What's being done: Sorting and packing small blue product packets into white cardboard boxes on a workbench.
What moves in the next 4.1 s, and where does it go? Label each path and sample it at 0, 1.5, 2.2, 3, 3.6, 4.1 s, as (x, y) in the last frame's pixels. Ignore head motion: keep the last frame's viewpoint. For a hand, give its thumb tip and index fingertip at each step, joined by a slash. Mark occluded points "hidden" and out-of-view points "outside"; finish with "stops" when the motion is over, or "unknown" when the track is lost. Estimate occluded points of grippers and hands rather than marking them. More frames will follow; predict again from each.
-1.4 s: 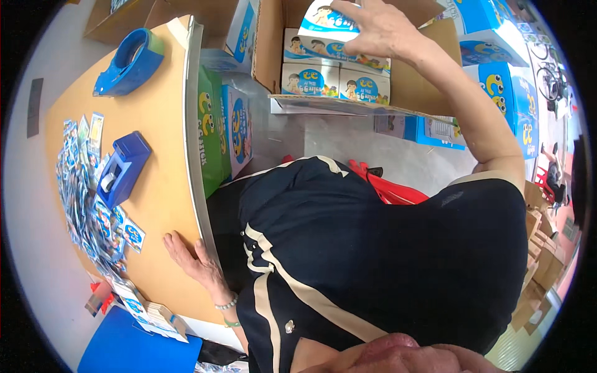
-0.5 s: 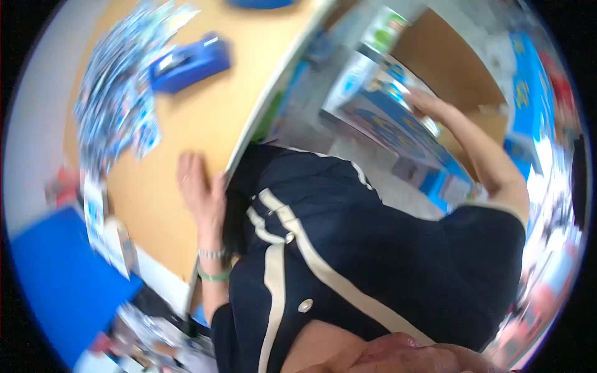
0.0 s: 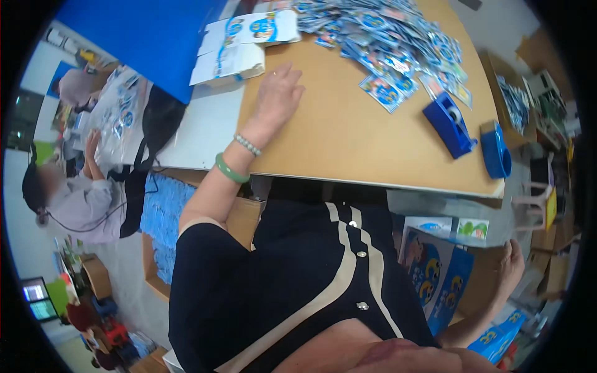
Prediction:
white and blue folding display box: (259, 28) outside (302, 119) (313, 93) (285, 145) (277, 125)
left hand: (302, 90)/(298, 76) (198, 7)/(202, 2) (271, 112)/(258, 109) (248, 140)/(250, 132) (241, 123)/(251, 115) (242, 133)/(245, 119)
right hand: (506, 242)/(507, 240) (434, 113)/(446, 100) (333, 122)/(332, 108) (361, 102)/(363, 92) (332, 141)/(322, 143) (346, 113)/(349, 93)

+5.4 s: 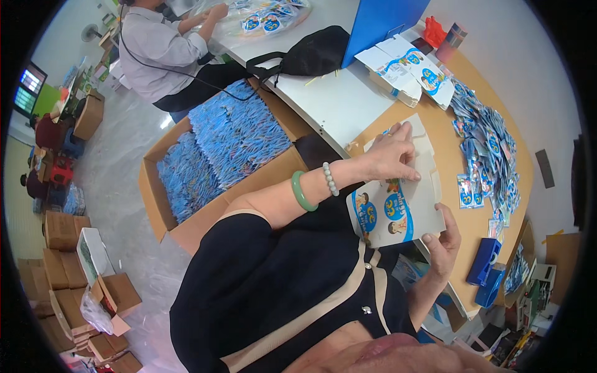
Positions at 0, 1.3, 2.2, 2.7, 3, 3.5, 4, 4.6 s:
white and blue folding display box: (396, 191) (431, 170) (432, 162) (429, 167) (424, 169) (421, 170) (423, 175) (408, 145)
left hand: (416, 182)/(400, 166) (410, 173)/(408, 165) (421, 147)/(432, 130) (417, 157)/(436, 150) (426, 139)/(430, 130) (427, 134)/(429, 133) (429, 145)/(427, 142) (390, 196)/(405, 198)
right hand: (426, 235)/(436, 209) (441, 205)/(443, 198) (430, 197)/(435, 184) (450, 175)/(456, 163) (452, 175)/(460, 159) (441, 169)/(454, 155) (446, 177)/(451, 167) (432, 194)/(435, 183)

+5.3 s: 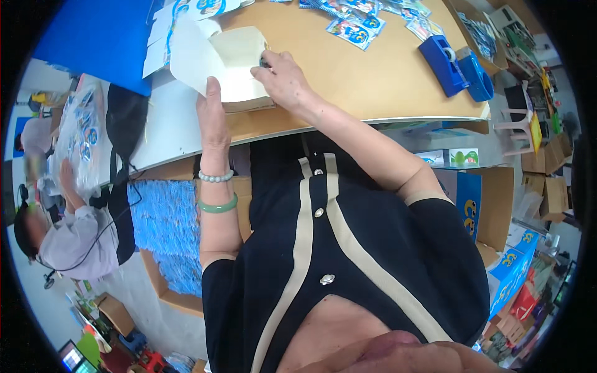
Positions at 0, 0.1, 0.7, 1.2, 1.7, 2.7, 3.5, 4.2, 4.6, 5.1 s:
white and blue folding display box: (233, 70) (236, 68) (212, 62) stops
stack of blue candy packets: hidden hidden (333, 73) (344, 82) (331, 76) (301, 83) (288, 80) (308, 72) (294, 78) (267, 78)
left hand: (216, 78)/(211, 71) (205, 77)/(204, 70) (184, 121)/(180, 119) (332, 79)/(317, 65) (325, 76)/(321, 68) (297, 73)/(298, 65) (278, 72)/(281, 63) (304, 73)/(301, 59) (289, 70)/(292, 62) (258, 71)/(257, 63)
right hand: (253, 71)/(260, 61) (272, 60)/(270, 55) (346, 77)/(354, 57) (362, 45)/(362, 35) (332, 73)/(340, 66) (333, 8)/(341, 2) (355, 71)/(360, 65) (318, 64)/(313, 58) (344, 44)/(350, 38) (295, 43)/(300, 31)

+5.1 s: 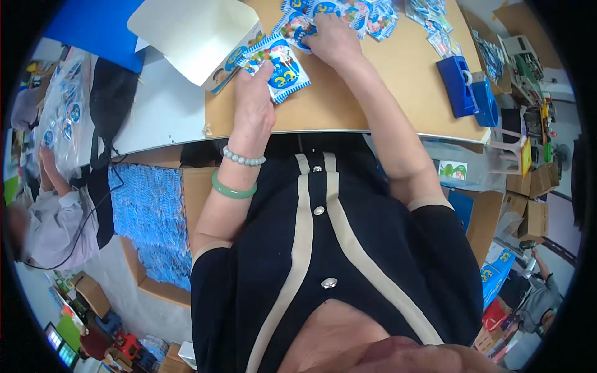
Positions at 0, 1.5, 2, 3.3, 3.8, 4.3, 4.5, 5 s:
stack of blue candy packets: (277, 68) (289, 65) (297, 49) (298, 65) (287, 66) (290, 70) stops
small bunch of blue candy packets: hidden hidden hidden hidden hidden hidden (357, 13) (336, 6)
left hand: (269, 58)/(268, 49) (284, 55)/(288, 49) (302, 48)/(306, 42) (299, 44)/(297, 42) (285, 52)/(283, 48) (292, 58)/(293, 54) stops
right hand: (312, 34)/(319, 22) (334, 16)/(335, 5) (306, 64)/(319, 50) (371, 32)/(369, 13) (332, 28)/(341, 16) (354, 16)/(350, 4) (361, 22)/(354, 11) (338, 5)/outside

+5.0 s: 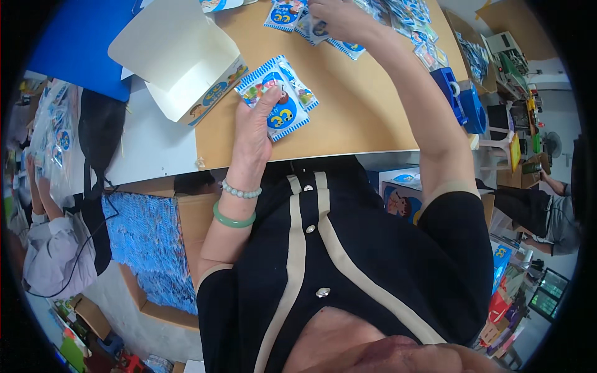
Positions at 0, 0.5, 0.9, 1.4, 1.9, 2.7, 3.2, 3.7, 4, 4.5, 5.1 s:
stack of blue candy packets: (278, 98) (277, 99) (277, 99) (279, 100) (286, 93) (230, 38) (194, 46) (191, 60) (192, 51) (179, 73) (191, 71)
small bunch of blue candy packets: (319, 25) (365, 41) (347, 67) (365, 60) (327, 84) hidden hidden hidden hidden hidden hidden
left hand: (280, 87)/(278, 80) (278, 89)/(277, 79) (279, 88)/(276, 79) (279, 90)/(278, 82) (285, 77)/(282, 72) (199, 23)/(174, 30) (199, 55)/(183, 57) (187, 69)/(174, 64) (191, 68)/(166, 62) (198, 99)/(192, 88) (202, 95)/(201, 92)
right hand: (321, 23)/(319, 15) (373, 31)/(365, 26) (358, 81)/(360, 65) (369, 64)/(369, 39) (325, 85)/(319, 75) (225, 20)/(217, 22) (195, 57)/(197, 56) (201, 71)/(206, 66) (203, 69)/(212, 62) (196, 73)/(197, 60) (205, 34)/(206, 22)

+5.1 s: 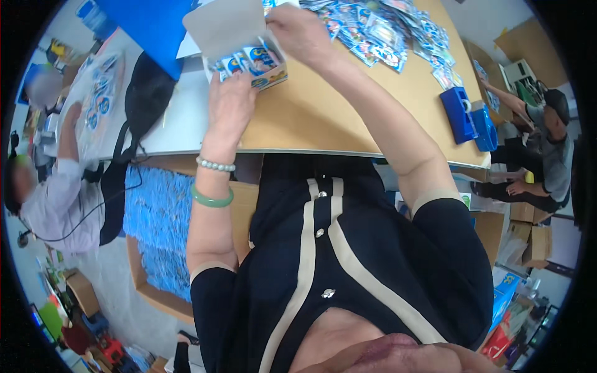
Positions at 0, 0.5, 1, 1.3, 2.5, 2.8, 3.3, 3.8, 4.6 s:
white and blue folding display box: (244, 63) (229, 70) (226, 75) stops
stack of blue candy packets: (244, 62) (226, 72) stops
stack of blue candy packets: hidden (315, 77) (326, 83) (314, 85) (289, 110) (307, 107) (331, 101) (312, 99) (298, 108)
left hand: (251, 84)/(250, 82) (230, 87)/(229, 84) (319, 84)/(307, 77) (314, 90)/(302, 82) (293, 103)/(294, 94) (309, 96)/(311, 91) (336, 94)/(336, 81) (320, 93)/(313, 82) (299, 93)/(297, 86)
right hand: (262, 34)/(263, 25) (342, 93)/(347, 70) (388, 90)/(393, 77) (405, 105)/(413, 93) (331, 77)/(333, 69) (382, 92)/(402, 84) (350, 94)/(350, 77) (319, 99)/(328, 78) (365, 59)/(372, 51)

